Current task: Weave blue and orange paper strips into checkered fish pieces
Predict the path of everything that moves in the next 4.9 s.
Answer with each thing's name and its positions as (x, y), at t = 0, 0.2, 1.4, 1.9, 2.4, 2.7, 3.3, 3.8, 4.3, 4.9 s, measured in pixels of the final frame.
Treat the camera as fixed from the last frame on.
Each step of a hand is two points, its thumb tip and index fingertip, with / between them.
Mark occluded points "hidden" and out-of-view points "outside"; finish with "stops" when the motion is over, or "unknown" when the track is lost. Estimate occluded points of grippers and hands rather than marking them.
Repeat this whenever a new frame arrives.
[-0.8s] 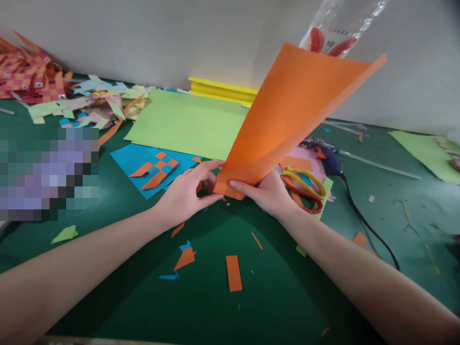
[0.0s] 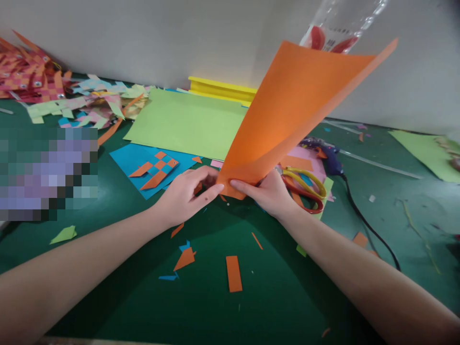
large orange paper sheet: (279, 117) (278, 117) (259, 133) (257, 133) (260, 133) (255, 133) (243, 130) (226, 117) (226, 106) (221, 110)
left hand: (224, 187)/(221, 181) (223, 187)/(215, 198) (225, 191)/(215, 202) (224, 192)/(212, 204) (223, 194)/(209, 204) (222, 195)/(207, 205) (219, 181)/(202, 195) (211, 170)/(203, 190) (212, 170)/(207, 191) (214, 171)/(208, 191)
right hand: (230, 183)/(230, 169) (229, 184)/(231, 170) (241, 168)/(234, 164) (241, 170)/(234, 164) (240, 171)/(234, 164) (237, 174)/(233, 169) (236, 175)/(230, 168) (230, 179)/(231, 183) (233, 176)/(232, 182) (235, 173)/(236, 184)

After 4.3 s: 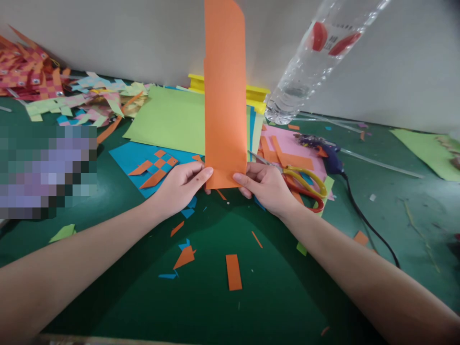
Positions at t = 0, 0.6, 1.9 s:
large orange paper sheet: (226, 103) (221, 107) (237, 130)
left hand: (212, 168)/(207, 190) (213, 169)/(207, 190) (219, 181)/(206, 198)
right hand: (232, 175)/(232, 180) (234, 171)/(236, 182) (235, 176)/(226, 170)

